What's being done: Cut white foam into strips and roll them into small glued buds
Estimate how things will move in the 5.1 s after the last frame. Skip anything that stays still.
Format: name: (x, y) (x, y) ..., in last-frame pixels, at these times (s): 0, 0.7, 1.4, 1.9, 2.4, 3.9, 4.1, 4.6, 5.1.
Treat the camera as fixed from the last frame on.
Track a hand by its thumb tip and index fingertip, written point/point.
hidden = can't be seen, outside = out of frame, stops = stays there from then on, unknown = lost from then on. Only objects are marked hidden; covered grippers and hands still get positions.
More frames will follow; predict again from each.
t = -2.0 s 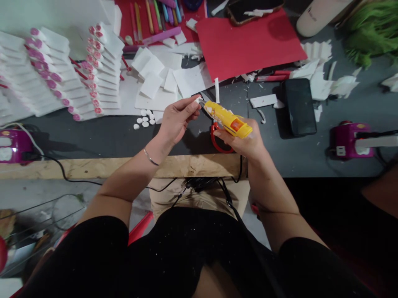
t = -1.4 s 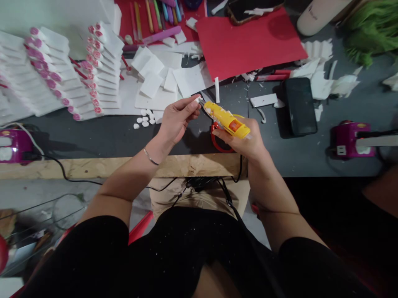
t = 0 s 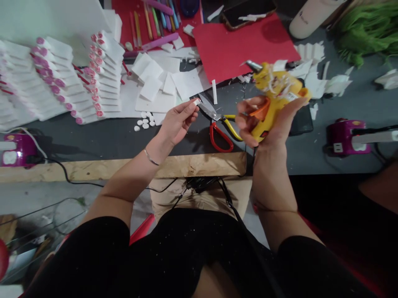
yellow hot glue gun: (277, 91) (233, 116) (249, 110) (241, 106) (237, 107) (248, 99) stops
small white foam piece: (197, 102) (197, 104) (199, 108) (202, 115) (202, 115) (238, 107) (237, 107) (234, 104) (233, 103)
left hand: (196, 103)/(197, 103) (199, 102)/(195, 110) (206, 108)/(200, 108) (208, 119)/(201, 115) (205, 118)/(208, 114) (240, 110)/(247, 100) (241, 110)/(243, 104) (242, 107)/(235, 102) (240, 106)/(227, 106)
right hand: (300, 96)/(238, 111) (220, 127)/(217, 128) (232, 121)/(246, 123) (229, 117)/(241, 112) (226, 117)/(238, 112) (241, 108)/(241, 111) (241, 107)/(241, 112) (243, 105)/(235, 107) (236, 110)/(234, 104)

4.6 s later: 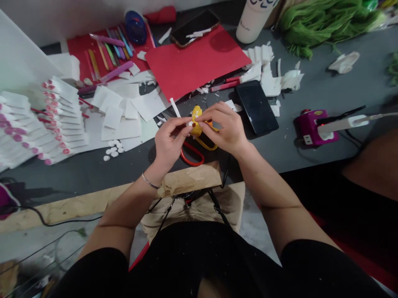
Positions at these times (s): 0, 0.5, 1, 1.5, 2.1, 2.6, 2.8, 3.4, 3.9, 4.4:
yellow hot glue gun: (198, 118) (198, 118) (198, 118) (198, 118) (200, 124) (201, 124) (203, 120) stops
small white foam piece: (190, 124) (188, 123) (190, 127) (175, 118) (171, 115) (145, 138) (131, 153) (120, 163) (146, 160) (154, 157)
left hand: (195, 127)/(191, 121) (192, 128)/(187, 125) (195, 133)/(185, 129) (175, 115)/(172, 119) (171, 109)/(170, 115) (146, 133)/(141, 137) (133, 154)/(132, 155) (122, 166)/(121, 166) (148, 164)/(143, 158) (156, 159)/(156, 157)
right hand: (198, 123)/(193, 125) (192, 130)/(190, 123) (190, 128)/(188, 129) (201, 115)/(205, 117) (202, 136)/(201, 119) (202, 138)/(200, 118) (204, 136)/(203, 115) (211, 135)/(209, 110) (161, 161)/(143, 156) (166, 163)/(156, 148)

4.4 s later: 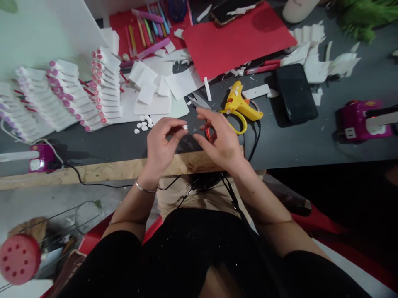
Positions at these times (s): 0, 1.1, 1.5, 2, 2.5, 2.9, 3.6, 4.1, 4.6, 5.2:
small white foam piece: (185, 127) (169, 115) (208, 101) (263, 81) hidden hidden (255, 65) (224, 95) (223, 99) (225, 103)
long white foam strip: (207, 89) (200, 85) (212, 95) (199, 80) hidden hidden (194, 75) (212, 88) (216, 96) (219, 103)
left hand: (188, 129)/(187, 128) (172, 117)/(171, 112) (212, 93)/(212, 95) (189, 84)/(186, 90) (168, 79)/(168, 85) (177, 80)/(177, 86) (186, 81)/(183, 87) (207, 90)/(210, 90) (217, 95)/(212, 99) (223, 103)/(215, 105)
right hand: (195, 136)/(188, 119) (203, 92)/(202, 94) (213, 98)/(210, 103) (243, 70)/(241, 82) (250, 66)/(251, 79) (232, 74)/(232, 70) (249, 68)/(258, 73) (226, 98)/(226, 97) (227, 103)/(227, 103) (226, 107)/(225, 107)

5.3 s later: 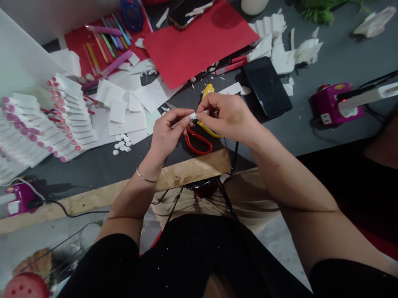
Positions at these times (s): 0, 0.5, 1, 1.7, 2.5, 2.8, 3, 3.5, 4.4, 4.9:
small white foam piece: (197, 116) (192, 111) (187, 106) (190, 110) (194, 114) (195, 113) (195, 113) (195, 114) (195, 115) (195, 118)
long white foam strip: (192, 117) (191, 118) (188, 105) (193, 108) (196, 111) (193, 112) (199, 108) (194, 115) (198, 112) (198, 114)
left hand: (195, 117)/(193, 115) (197, 119)/(192, 120) (189, 109)/(184, 116) (190, 111)/(188, 112) (196, 116)/(191, 117) (195, 114)/(190, 118) (194, 113)/(189, 114) (197, 117)/(189, 121) (197, 119)/(188, 119) (198, 118)/(192, 118)
right hand: (198, 118)/(199, 119) (193, 121)/(194, 121) (194, 107)/(193, 102) (189, 110)/(186, 110) (190, 109)/(192, 112) (190, 114)/(191, 113) (196, 111)/(195, 111) (194, 114)/(187, 110) (197, 112)/(198, 113) (194, 115)/(197, 117)

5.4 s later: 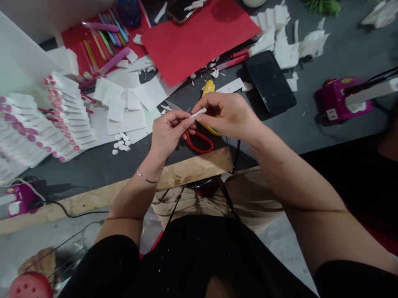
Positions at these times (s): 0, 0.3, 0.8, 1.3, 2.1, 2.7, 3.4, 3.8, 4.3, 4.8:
long white foam strip: (198, 113) (199, 113) (198, 117) (189, 127) (203, 119) (207, 115) (212, 97) (205, 101) (206, 96) (199, 97)
left hand: (199, 116)/(191, 121) (202, 119)/(192, 121) (199, 120)/(189, 122) (200, 124)/(196, 126) (210, 117)/(211, 116) (218, 113)/(214, 114) (217, 98)/(207, 86) (229, 97)/(217, 103) (219, 99)/(211, 113) (214, 99)/(211, 109)
right hand: (194, 119)/(193, 117) (195, 118)/(195, 118) (195, 122)/(191, 123) (196, 126)/(197, 123) (219, 115)/(212, 116) (223, 112)/(217, 115) (224, 105)/(229, 105) (215, 107)/(219, 110) (232, 107)/(220, 109) (224, 115)/(221, 121)

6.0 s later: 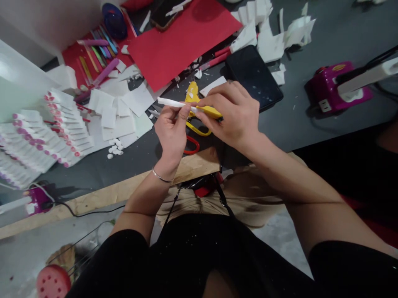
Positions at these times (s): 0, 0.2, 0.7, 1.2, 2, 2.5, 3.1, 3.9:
small white foam piece: (194, 109) (195, 112) (198, 117) (193, 112) (196, 114) stops
long white foam strip: (173, 103) (171, 102) (173, 106) (176, 107) (176, 103) (172, 104) (171, 111) (173, 110)
right hand: (196, 112)/(196, 106) (195, 111)/(196, 113) (186, 114)/(202, 124) (188, 115)/(198, 121) (200, 119)/(202, 121) (203, 109)/(201, 114) (200, 114)/(195, 117) (200, 113)/(193, 117)

